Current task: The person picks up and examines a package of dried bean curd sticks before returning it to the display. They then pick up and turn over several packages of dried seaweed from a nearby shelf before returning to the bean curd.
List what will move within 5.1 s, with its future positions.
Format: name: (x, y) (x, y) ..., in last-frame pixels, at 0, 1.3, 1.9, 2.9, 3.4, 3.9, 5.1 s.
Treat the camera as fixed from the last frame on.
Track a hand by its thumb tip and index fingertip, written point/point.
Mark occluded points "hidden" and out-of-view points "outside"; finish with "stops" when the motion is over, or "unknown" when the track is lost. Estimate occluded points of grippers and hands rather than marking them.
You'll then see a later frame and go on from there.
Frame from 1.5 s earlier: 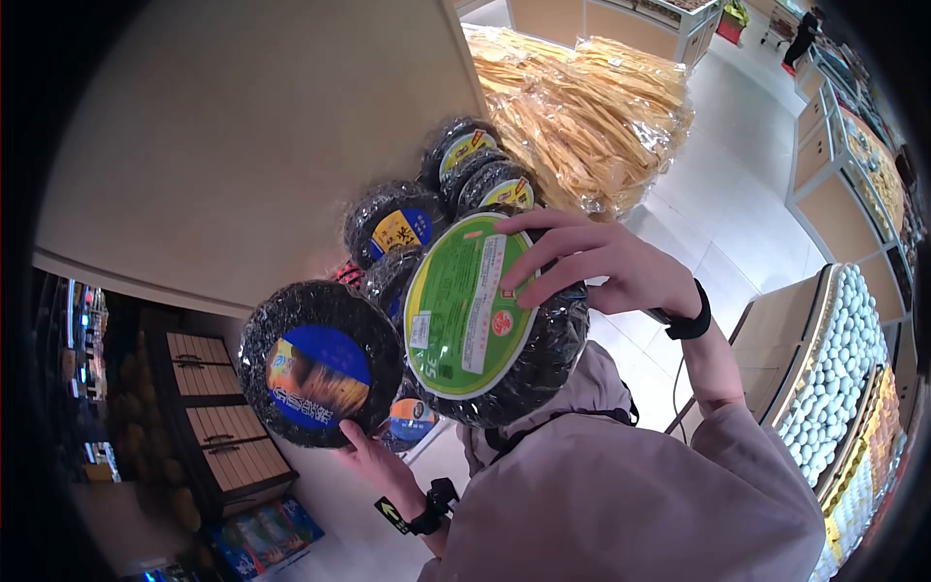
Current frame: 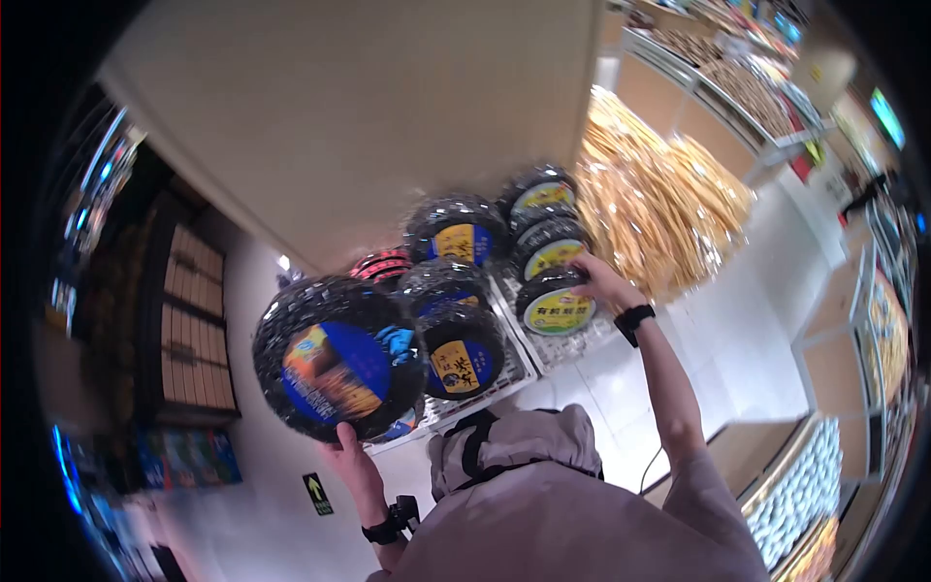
round seaweed pack with blue sunset-picture label: (340, 358) (407, 334) (411, 336) (446, 362) (389, 364) (398, 393) (404, 376)
left hand: (335, 423)/(329, 409) (411, 427)/(364, 394) (435, 438)/(355, 397) (497, 451)/(415, 416) (431, 459)/(394, 423) (316, 458)/(336, 410) (383, 469)/(340, 426)
right hand: (575, 296)/(567, 268) (496, 395)/(483, 338) (485, 377)/(487, 339) (499, 429)/(516, 363) (506, 424)/(534, 372) (504, 409)/(508, 339) (505, 392)/(512, 329)

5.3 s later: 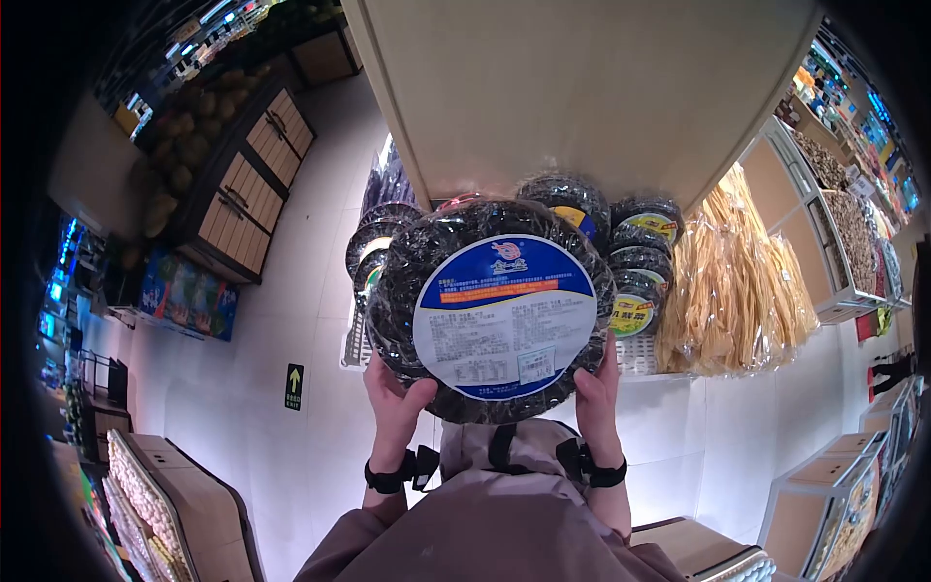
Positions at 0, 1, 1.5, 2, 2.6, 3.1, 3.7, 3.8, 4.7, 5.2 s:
round seaweed pack with blue sunset-picture label: (492, 311) (516, 303) (497, 301) (493, 304) (503, 299) (479, 296) (398, 302) (386, 304) (344, 321) (333, 328)
left hand: (433, 384)/(402, 328) (432, 359)/(389, 295) (442, 344)/(414, 297) (454, 362)/(435, 316) (482, 389)/(468, 344) (415, 360)/(414, 323) (342, 362)/(345, 357) (333, 366)/(330, 362) (296, 393)/(299, 394) (290, 402)/(292, 403)
right hand: (571, 372)/(593, 325) (576, 377)/(594, 324) (533, 368)/(568, 327) (530, 371)/(582, 308) (554, 355)/(584, 304) (528, 346)/(562, 302) (449, 343)/(474, 311) (431, 351)/(458, 315) (400, 374)/(423, 337) (389, 375)/(404, 340)

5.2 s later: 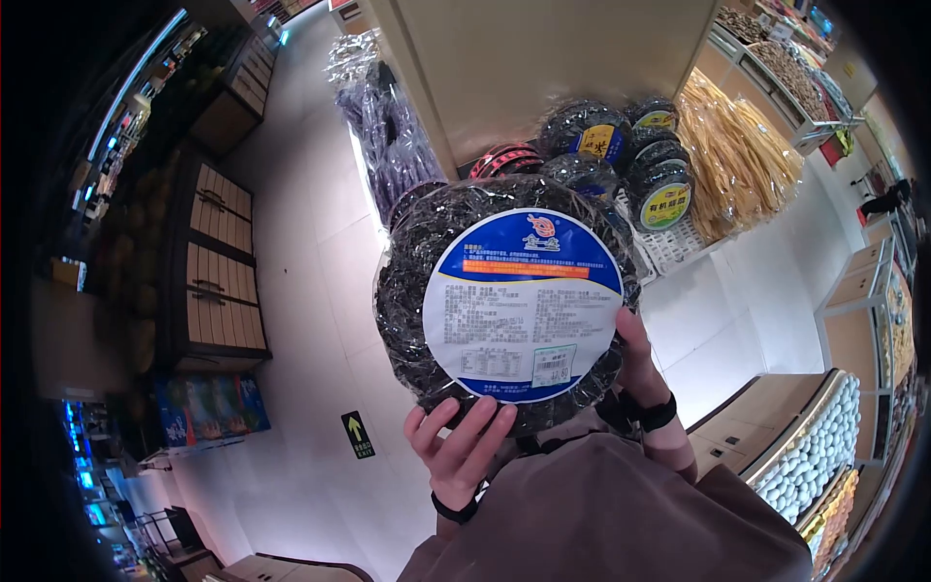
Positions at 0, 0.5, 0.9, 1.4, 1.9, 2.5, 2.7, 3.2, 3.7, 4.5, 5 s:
round seaweed pack with blue sunset-picture label: (508, 304) (513, 300) (550, 281) (537, 281) (525, 294) (524, 300) (516, 304) (503, 309) (547, 281) (682, 210) (576, 208)
round seaweed pack with blue and yellow label: hidden hidden hidden hidden hidden hidden hidden (611, 254) (611, 254) (591, 230) (518, 241)
left hand: (490, 420)/(509, 415) (499, 413)/(513, 403) (516, 395)/(539, 389) (508, 402)/(525, 396) (493, 412)/(514, 406) (501, 416)/(517, 409) unknown
right hand: (606, 313)/(579, 281) (605, 310)/(581, 276) (633, 303)/(615, 263) (624, 301)/(600, 265) (611, 305)/(592, 271) (611, 310)/(589, 279) (607, 310)/(586, 280) (562, 345)/(580, 271) (598, 286)/(617, 241) (705, 256)/(733, 239) (605, 211)/(601, 185)

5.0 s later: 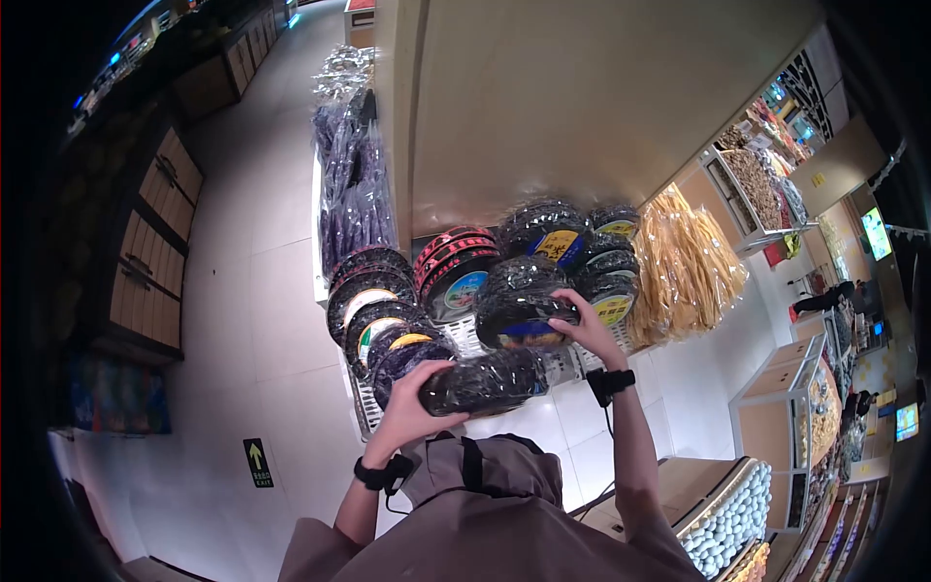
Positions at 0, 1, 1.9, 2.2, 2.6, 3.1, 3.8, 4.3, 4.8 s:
round seaweed pack with blue and yellow label: (482, 384) (482, 464) (432, 482) (461, 493) (469, 412) (473, 416) (470, 410) (468, 423) (513, 388)
left hand: (465, 418)/(458, 369) (438, 495)/(381, 408) (398, 498)/(336, 420) (398, 501)/(375, 413) (450, 477)/(382, 407) (433, 480)/(375, 413) (428, 479)/(372, 415) (463, 468)/(450, 427) (499, 471)/(531, 457)
right hand: (553, 323)/(554, 297) (525, 481)/(556, 385) (462, 523)/(444, 504) (528, 468)/(541, 388) (533, 443)/(550, 394) (526, 461)/(538, 408) (519, 466)/(528, 412) (560, 419)/(526, 394) (560, 412)/(572, 382)

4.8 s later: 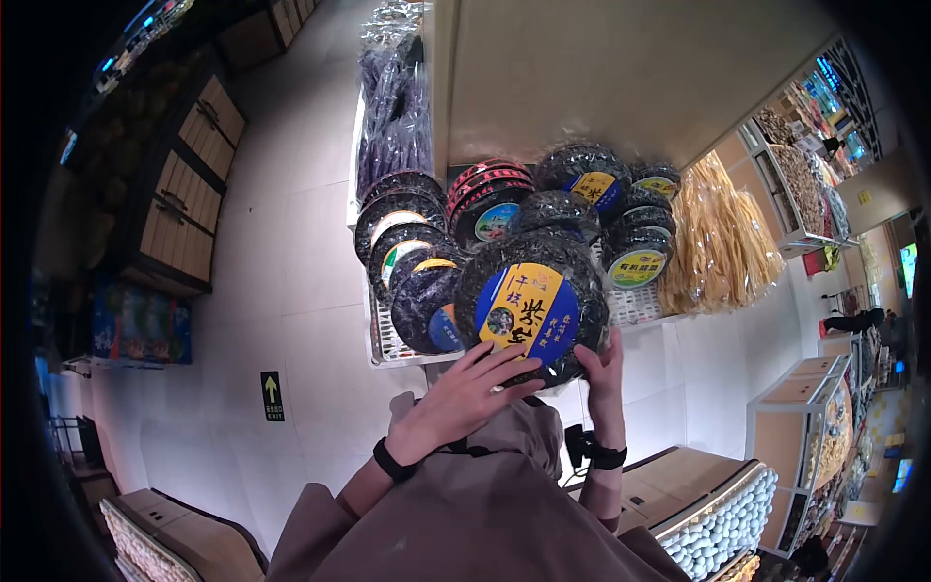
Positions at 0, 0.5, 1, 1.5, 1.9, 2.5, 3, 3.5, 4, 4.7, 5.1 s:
round seaweed pack with blue and yellow label: (531, 308) (556, 304) (554, 293) (553, 289) (541, 291) (562, 291) stops
left hand: (503, 395)/(539, 381) (441, 366)/(452, 336) (451, 352)/(457, 321) (542, 302)/(554, 267) (547, 302)/(559, 268) (646, 324)/(650, 301) (712, 377)/(729, 344) (740, 326)/(753, 295) (748, 300)/(749, 280) (776, 295)/(774, 272) (794, 295)/(796, 274)
right hand: (578, 343)/(593, 316) (581, 342)/(590, 295) (588, 287)/(580, 247) (588, 288)/(590, 249) (587, 304)/(597, 260) (668, 351)/(674, 324) (742, 388)/(759, 374) (758, 342)/(765, 330) (756, 307)/(759, 302) (788, 298)/(786, 294) (802, 296)/(798, 289)

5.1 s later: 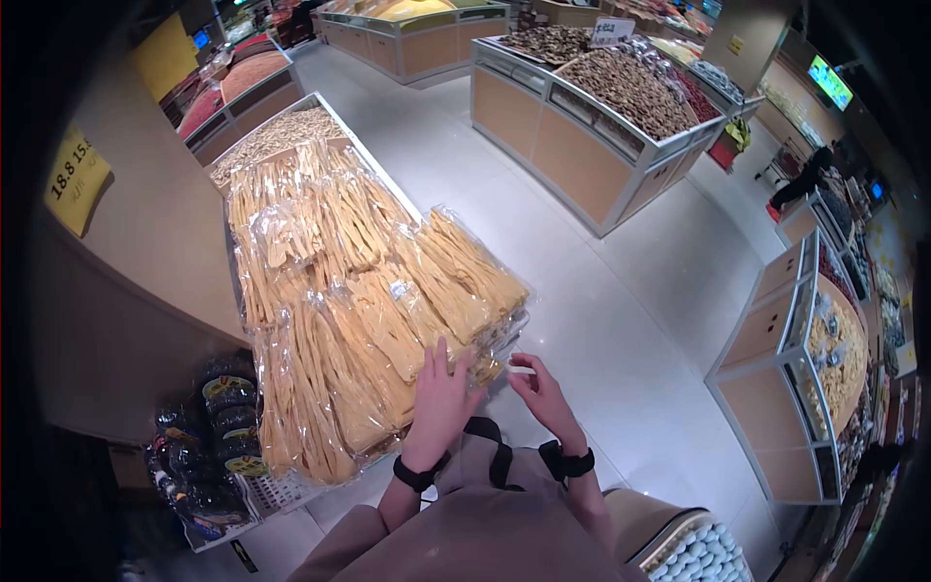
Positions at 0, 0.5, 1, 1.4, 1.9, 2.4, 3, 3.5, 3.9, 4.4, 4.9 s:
left hand: (481, 392)/(464, 352) (471, 346)/(443, 321) (446, 325)/(414, 300) (447, 320)/(418, 300) (512, 286)/(481, 280) (521, 270)/(488, 259) (473, 246)/(442, 218) (468, 233)/(423, 219) (472, 233)/(420, 231) (433, 170)/(388, 167) unknown
right hand: (513, 377)/(515, 357) (524, 346)/(523, 330) (508, 312)/(504, 301) (528, 295)/(520, 287) (598, 248)/(587, 241) (568, 236)/(556, 230) (519, 178)/(509, 176) (468, 177)/(456, 176) (447, 167)/(435, 173) (426, 115)/(416, 120) (405, 114)/(395, 119)

